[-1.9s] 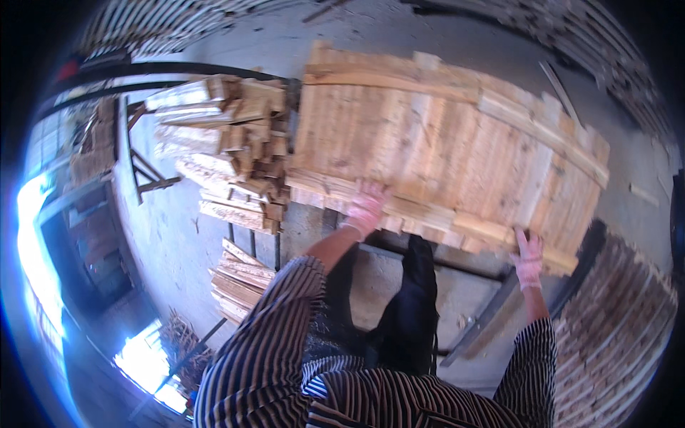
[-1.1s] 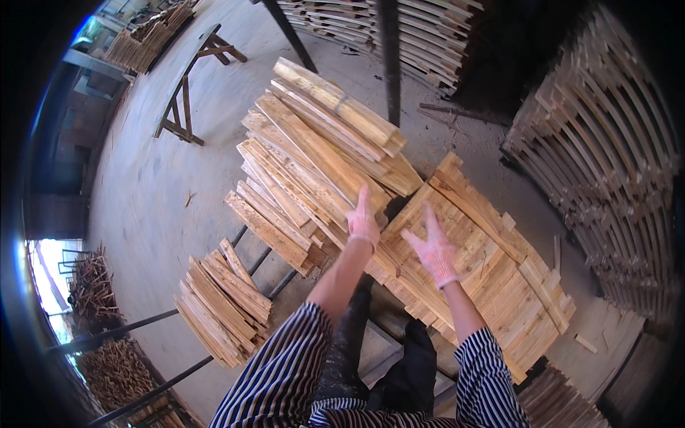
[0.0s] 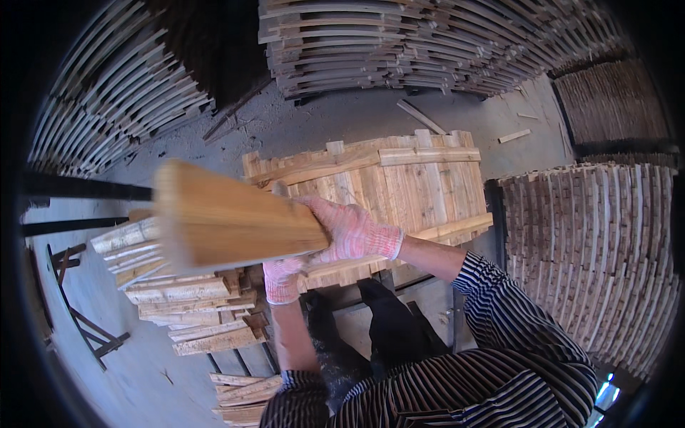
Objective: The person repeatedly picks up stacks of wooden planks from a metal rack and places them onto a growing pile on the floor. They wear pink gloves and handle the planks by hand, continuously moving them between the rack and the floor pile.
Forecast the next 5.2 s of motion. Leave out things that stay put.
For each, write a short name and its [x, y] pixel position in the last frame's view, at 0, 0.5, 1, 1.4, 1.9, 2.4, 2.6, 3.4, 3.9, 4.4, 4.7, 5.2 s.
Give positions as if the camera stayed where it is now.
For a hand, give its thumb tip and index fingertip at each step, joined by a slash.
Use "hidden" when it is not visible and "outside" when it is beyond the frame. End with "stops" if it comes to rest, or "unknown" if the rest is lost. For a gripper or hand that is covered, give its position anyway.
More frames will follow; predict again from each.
light wooden plank: [246, 241] [325, 167] [285, 218] [254, 226] [256, 229] [257, 219] stops
light wooden plank: [244, 230] [341, 163] [293, 215] [278, 218] stops
light wooden plank: [244, 214] [347, 168] [370, 199] [320, 208] [296, 221] stops
yellowish wooden plank: [142, 229] [142, 229] [142, 229] [142, 229] [142, 229] [142, 229] [142, 229] [211, 284] [329, 220] [309, 207] stops
pale wooden plank: hidden hidden hidden hidden hidden [146, 235] [146, 235] [207, 293] [268, 246] [309, 226] [336, 208] [309, 209]
left hand: [298, 243]/[285, 214] [346, 191]/[322, 173] [299, 205]/[270, 214] [261, 207]/[238, 209] [257, 192]/[248, 201] [278, 202]/[255, 192] [292, 241]/[270, 231] [184, 290]/[207, 262] [263, 221]/[276, 223] [285, 221]/[281, 220] [266, 225]/[251, 232] [275, 236]/[260, 231]
right hand: [311, 264]/[301, 200] [335, 227]/[333, 195] [362, 210]/[384, 193] [318, 217]/[337, 197] [296, 226]/[313, 211] [283, 214]/[298, 188] [211, 216]/[219, 178] [287, 325]/[285, 302] [320, 229]/[338, 204] [313, 239]/[325, 213] [330, 221]/[346, 198] [205, 217]/[209, 185]

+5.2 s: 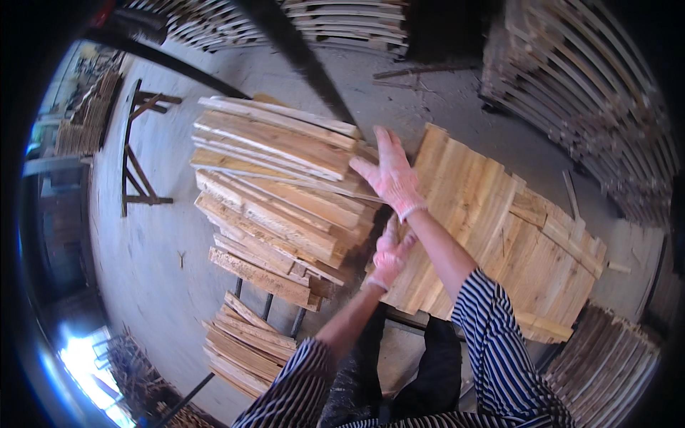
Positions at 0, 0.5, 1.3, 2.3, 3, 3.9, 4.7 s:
knotty wooden plank: [280, 116] [251, 139] [300, 196] [535, 180] [558, 277] [575, 288] [575, 288]
brownish wooden plank: [273, 137] [239, 161] [284, 224] [489, 178] [547, 275] [567, 287] [567, 287]
pale wooden plank: hidden [241, 169] [278, 217] [421, 143] [502, 253] [493, 240] [508, 255]
pale wooden plank: hidden [231, 175] [270, 223] [352, 252] [499, 250] [459, 233] [499, 218]
left hand: [411, 232]/[394, 213] [269, 174]/[269, 190] [330, 276]/[317, 269] [441, 318]/[444, 267] [504, 265]/[506, 253] [471, 218]/[458, 215] [505, 228]/[494, 229]
right hand: [355, 164]/[380, 132] [291, 176]/[320, 155] [325, 259]/[338, 233] [448, 289]/[470, 227] [531, 290]/[537, 282] [487, 248]/[506, 249] [493, 265]/[510, 246]

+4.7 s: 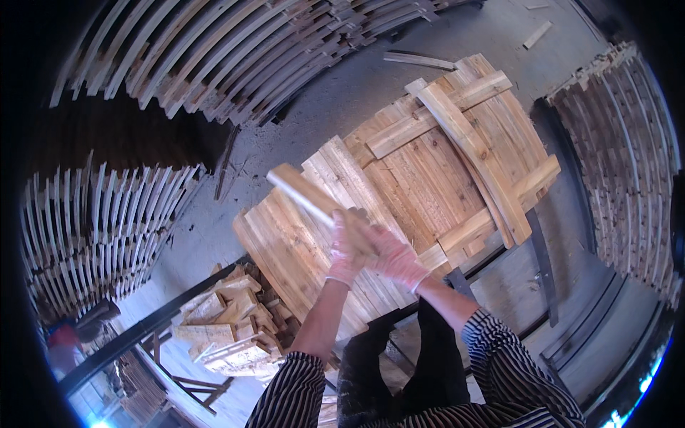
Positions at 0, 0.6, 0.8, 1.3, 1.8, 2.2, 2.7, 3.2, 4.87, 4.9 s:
knotty wooden plank: [479, 155] [479, 155] [486, 158] [428, 186] stops
brownish wooden plank: [471, 163] [471, 163] [471, 163] [478, 154] [442, 173] [451, 175] stops
pale wooden plank: [326, 214] [409, 197] stops
yellowish wooden plank: hidden hidden hidden hidden hidden hidden [209, 336] [220, 328] [351, 253] [353, 231]
light wooden plank: hidden hidden hidden hidden hidden hidden [221, 343] [236, 343] [337, 250] [341, 234]
light wooden plank: hidden hidden hidden hidden hidden hidden [226, 350] [239, 349] [319, 254] [321, 239]
left hand: [337, 216]/[348, 213] [276, 270]/[280, 269] [274, 269]/[283, 270] [277, 270]/[285, 272] [282, 270]/[282, 273] [303, 284]/[288, 284] [293, 363]/[289, 355] [259, 340]/[274, 348] [320, 321]/[290, 266] [320, 310]/[292, 255]
right hand: [359, 253]/[365, 217] [453, 180]/[465, 151] [473, 169]/[482, 141] [459, 170]/[468, 149] [434, 179]/[439, 157] [278, 295]/[271, 266] [228, 327]/[213, 301] [276, 319]/[240, 305] [328, 303]/[323, 268] [329, 299]/[323, 263]

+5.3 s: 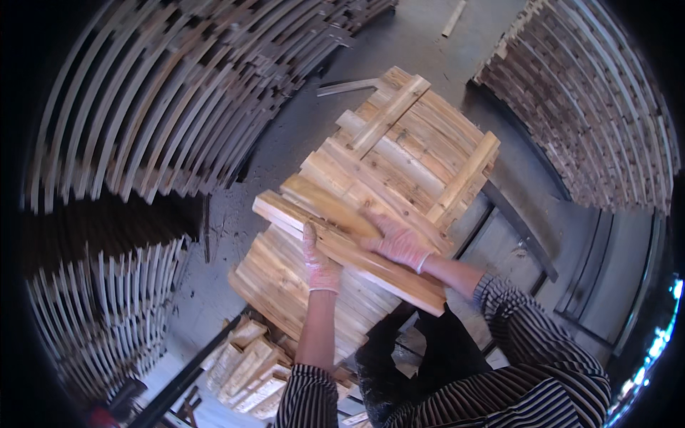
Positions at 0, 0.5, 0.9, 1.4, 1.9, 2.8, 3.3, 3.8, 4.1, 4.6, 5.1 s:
yellowish wooden plank: [348, 219] [393, 169] [393, 169] [393, 169] [393, 169] hidden hidden hidden hidden hidden hidden
light wooden plank: [351, 248] [371, 208] [415, 148] [422, 125] [422, 141] hidden hidden [416, 159] [416, 159] hidden hidden
light wooden plank: [342, 257] [360, 216] [371, 196] [430, 106] [420, 131] hidden hidden [425, 147] [425, 147] hidden hidden
light wooden plank: hidden hidden hidden hidden hidden [273, 381] [312, 371] [269, 261] [304, 209] [426, 144] [426, 139]
tan wooden plank: hidden hidden hidden hidden hidden [270, 399] [296, 396] [246, 288] [286, 215] [375, 196] [449, 110]
left hand: [301, 229]/[319, 217] [332, 184]/[348, 183] [340, 165]/[352, 168] [402, 185]/[371, 162] [338, 260]/[319, 267] [285, 385]/[289, 386] [271, 402]/[273, 382] [282, 322]/[262, 285] [300, 223]/[309, 202] [348, 161]/[362, 166] [408, 193]/[376, 154]
right hand: [358, 242]/[364, 209] [371, 215]/[373, 185] [400, 170]/[405, 142] [425, 149]/[429, 128] [424, 160]/[422, 135] [286, 390]/[265, 369] [324, 395]/[290, 370] [311, 316]/[295, 278] [339, 262]/[340, 212] [422, 143]/[428, 122] [438, 127]/[435, 108]

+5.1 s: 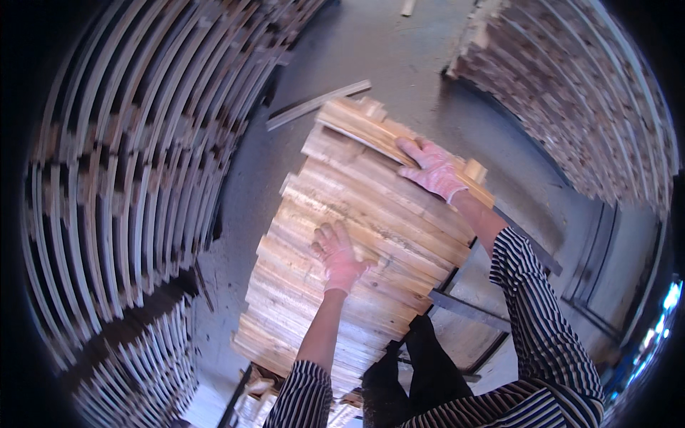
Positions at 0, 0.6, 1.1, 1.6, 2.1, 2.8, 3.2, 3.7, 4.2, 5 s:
tan wooden plank: [407, 150] [390, 157] [395, 161] [395, 161] [395, 161] [395, 161] [395, 161] [395, 161] hidden hidden
tan wooden plank: hidden hidden [300, 426] [286, 416] [325, 423] [267, 415] [266, 352] [413, 138] [401, 151] [401, 151]
orange-brown wooden plank: hidden hidden outside [288, 424] outside outside [262, 370] [327, 281] [316, 280] [296, 214]
pale wooden plank: hidden hidden outside [297, 415] [334, 421] [274, 421] [267, 360] [325, 290] [323, 281] [265, 320]
left hand: [372, 258]/[329, 221] [324, 330]/[298, 338] [308, 413]/[325, 419] [292, 407]/[310, 413] outside/[338, 415] [294, 411]/[278, 403] [262, 372]/[266, 341] [293, 276]/[308, 255] [288, 271]/[307, 251] [277, 316]/[249, 304]
right hand: [394, 178]/[388, 149] [396, 171]/[392, 141] [338, 359]/[315, 345] [311, 411]/[294, 402] [320, 426]/[316, 404] outside/[258, 410] [296, 386]/[275, 340] [402, 157]/[402, 126] [336, 280]/[325, 237] [324, 196]/[289, 191]

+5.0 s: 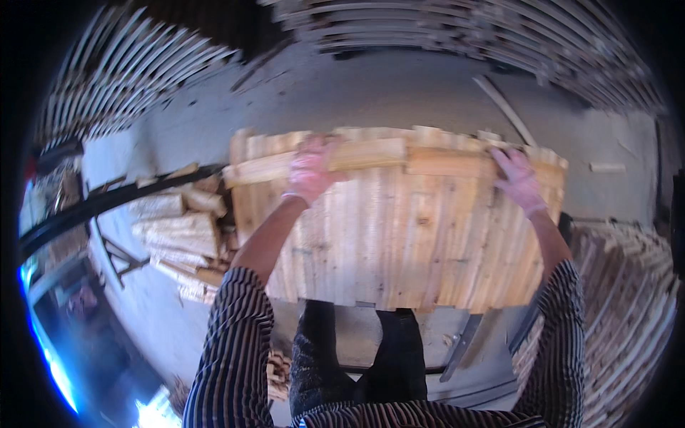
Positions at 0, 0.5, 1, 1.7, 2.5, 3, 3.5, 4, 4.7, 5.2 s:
orange-brown wooden plank: [482, 164] [497, 169] [493, 167] [493, 167] [493, 167] [493, 167] [493, 167] [493, 167] [493, 167] hidden
pale wooden plank: hidden [161, 230] [152, 248] [127, 255] [214, 314] [466, 310] [459, 299] [426, 311] hidden hidden
golden-brown wooden plank: hidden [192, 264] [192, 264] [185, 279] [250, 266] [322, 268] [333, 264] [330, 259] stops
yellow-brown wooden plank: hidden hidden hidden hidden hidden hidden [190, 282] [186, 282] [147, 312] [145, 223]
left hand: [344, 177]/[341, 136] [244, 189]/[209, 201] [201, 240]/[197, 246] [193, 312]/[197, 298] [232, 291]/[242, 259] [346, 281]/[342, 248] [339, 272]/[345, 249] [236, 269]/[229, 277] [234, 335]/[233, 316] [222, 278]/[232, 265]
right hand: [499, 183]/[495, 149] [496, 196]/[497, 156] [263, 239]/[249, 201] [191, 292]/[195, 245] [268, 335]/[276, 277] [466, 313]/[472, 286] [471, 301]/[469, 276] [429, 306]/[436, 274] [201, 318]/[200, 283] [179, 218]/[169, 182]

